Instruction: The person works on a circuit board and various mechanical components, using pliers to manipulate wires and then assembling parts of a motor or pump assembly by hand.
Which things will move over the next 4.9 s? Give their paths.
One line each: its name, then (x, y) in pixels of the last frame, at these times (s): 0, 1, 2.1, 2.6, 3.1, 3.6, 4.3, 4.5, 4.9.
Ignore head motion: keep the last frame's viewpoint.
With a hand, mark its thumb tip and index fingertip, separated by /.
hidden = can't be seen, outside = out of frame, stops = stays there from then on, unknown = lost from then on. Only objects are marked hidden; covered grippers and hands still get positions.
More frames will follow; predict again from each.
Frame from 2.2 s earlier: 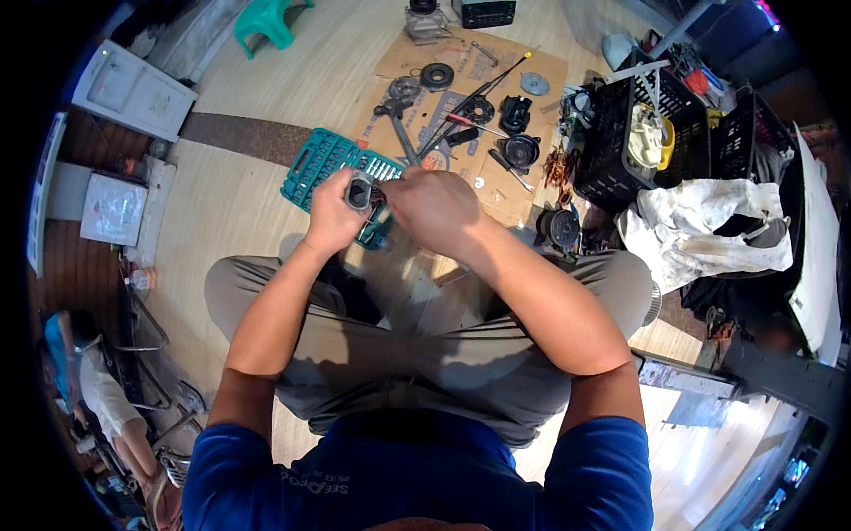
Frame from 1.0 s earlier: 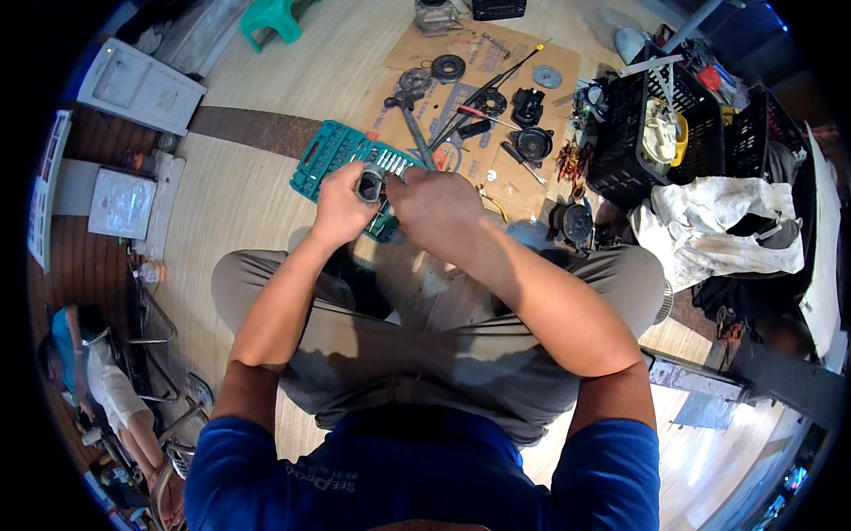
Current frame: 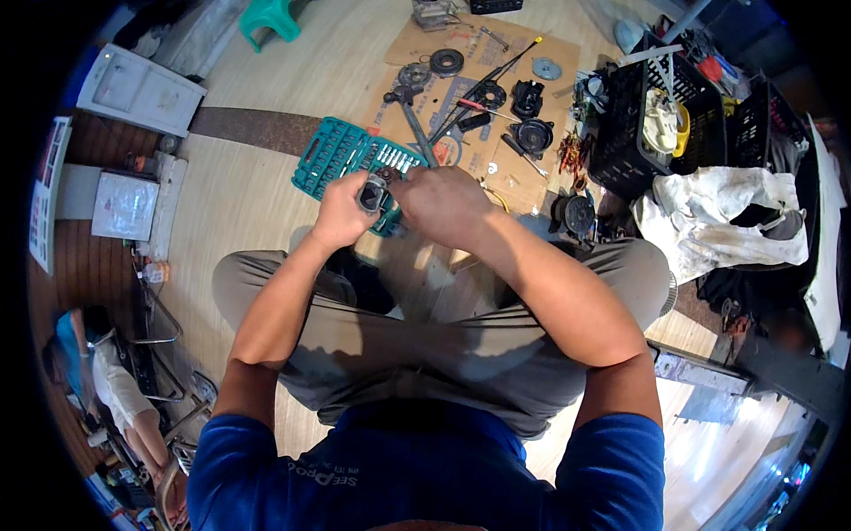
gray metal motor housing: (371, 196) (356, 178) (342, 178) (346, 178) (362, 171) (366, 178) (360, 186) (365, 181) (367, 195)
left hand: (376, 206)/(370, 191) (389, 188)/(374, 164) (376, 180)/(358, 157) (385, 186)/(362, 161) (378, 175)/(359, 147) (365, 177)/(355, 156) (358, 186)/(361, 171) (357, 184)/(360, 166) (360, 195)/(364, 179)
right hand: (409, 204)/(407, 194) (421, 190)/(411, 172) (416, 197)/(413, 176) (400, 213)/(388, 197) (413, 200)/(405, 186) (410, 196)/(401, 185) (400, 199)/(398, 202) (399, 208)/(397, 200) (401, 206)/(395, 200)

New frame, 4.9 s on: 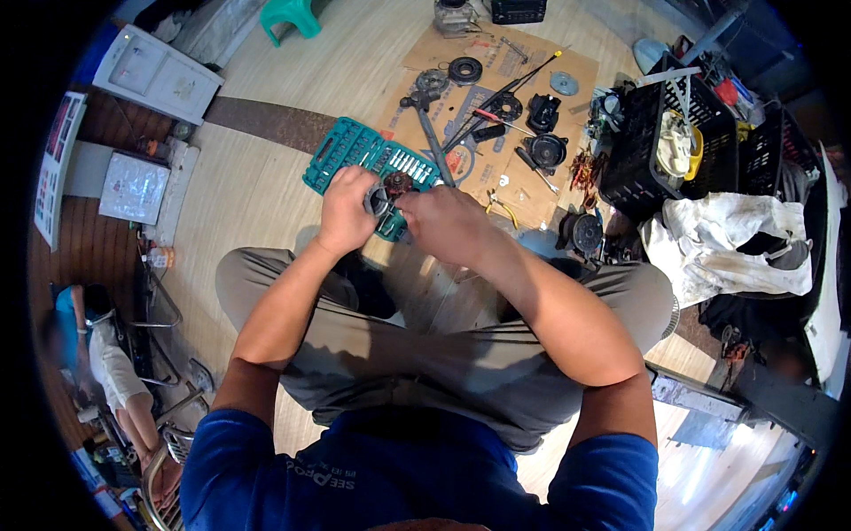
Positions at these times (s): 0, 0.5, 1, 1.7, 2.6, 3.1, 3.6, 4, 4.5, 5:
gray metal motor housing: (378, 200) (369, 189) (380, 195) (379, 207) (381, 217) (375, 213) (383, 205) (365, 207) (324, 204) (335, 206)
thin screwdriver: (395, 200) (399, 202) (403, 203) (397, 212) (395, 226) (395, 221) (409, 179) (377, 187) (352, 229) (354, 238)
left hand: (370, 200)/(376, 185) (379, 191)/(372, 177) (376, 191)/(379, 176) (381, 203)/(381, 188) (377, 215)/(382, 203) (380, 217)/(376, 198) (397, 234)/(395, 184) (342, 189)/(376, 167) (306, 191)/(330, 177) (311, 190)/(332, 177)
right hand: (411, 215)/(405, 208) (412, 215)/(401, 201) (425, 217)/(419, 212) (409, 219)/(402, 219) (408, 235)/(399, 235) (406, 227)/(402, 224) (396, 194)/(407, 190) (379, 206)/(388, 194) (361, 240)/(349, 213) (360, 243)/(351, 227)

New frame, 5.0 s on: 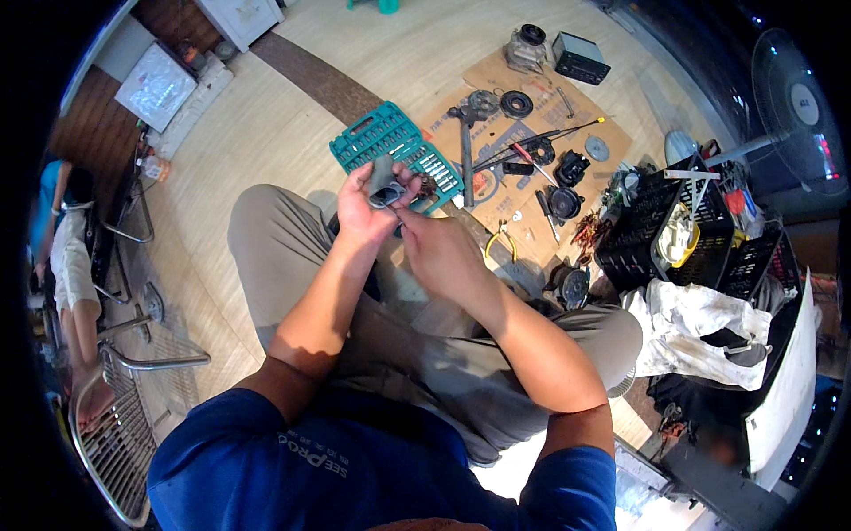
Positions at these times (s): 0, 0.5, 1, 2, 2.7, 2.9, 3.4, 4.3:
thin screwdriver: (400, 222) hidden hidden hidden (412, 206) (402, 203) (379, 198) hidden
left hand: (367, 160)/(392, 157) (377, 153)/(388, 154) (379, 147)/(390, 149) (389, 161)/(405, 160) (364, 155)/(391, 151) (361, 156)/(390, 151) stops
right hand: (406, 229)/(399, 211) (396, 217)/(396, 219) (402, 209)/(400, 212) (401, 211)/(402, 217) (413, 213)/(423, 211) (404, 213)/(415, 213) (382, 217)/(391, 215) (404, 212)/(415, 216)

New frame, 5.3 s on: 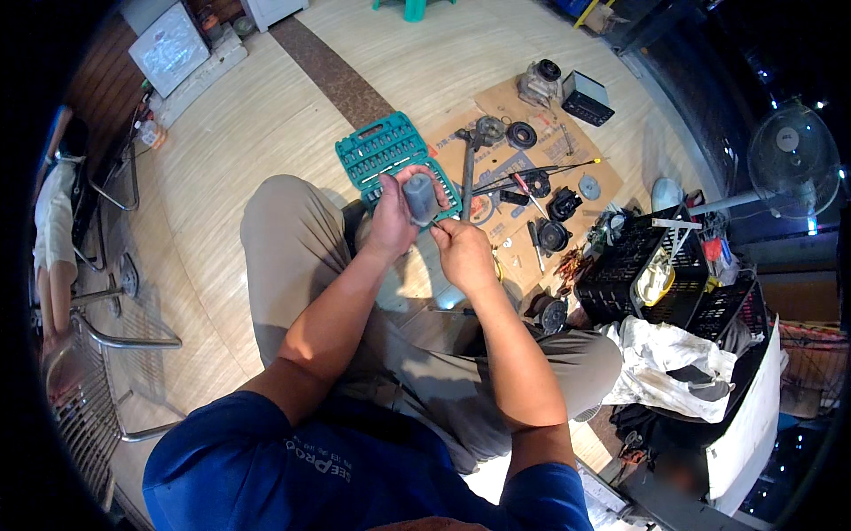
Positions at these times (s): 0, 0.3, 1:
left hand: (377, 173)/(434, 176) (384, 166)/(426, 169) (379, 173)/(418, 160)
right hand: (436, 231)/(438, 227) (445, 237)/(450, 228) (453, 243)/(454, 228)

